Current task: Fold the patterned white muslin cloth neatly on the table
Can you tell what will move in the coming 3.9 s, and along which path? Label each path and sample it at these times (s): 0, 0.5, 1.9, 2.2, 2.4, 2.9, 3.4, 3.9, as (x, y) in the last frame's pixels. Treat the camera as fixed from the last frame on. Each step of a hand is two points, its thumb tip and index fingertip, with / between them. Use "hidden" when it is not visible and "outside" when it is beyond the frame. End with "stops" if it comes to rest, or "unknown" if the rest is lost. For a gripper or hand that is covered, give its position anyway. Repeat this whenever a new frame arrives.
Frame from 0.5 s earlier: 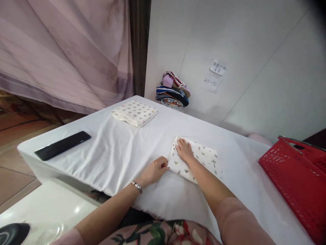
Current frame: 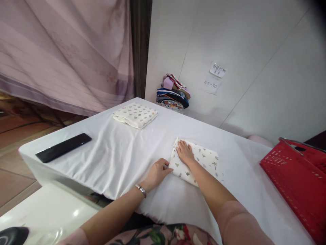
folded white muslin cloth with tropical print: (196, 163) (196, 164) (194, 164) (193, 163) (192, 162) (188, 158) stops
left hand: (171, 170)/(169, 167) (173, 160)/(173, 158) (177, 157)/(175, 157) (175, 158)/(169, 154) (175, 150)/(173, 144) (183, 148)/(182, 142) (181, 157)/(184, 155) (205, 182)/(208, 177)
right hand: (177, 148)/(178, 142) (177, 148)/(177, 142) (209, 152)/(209, 147) (206, 153)/(205, 148) (208, 155)/(207, 152) (208, 161)/(209, 165) (208, 176)/(208, 180) (213, 179)/(210, 183)

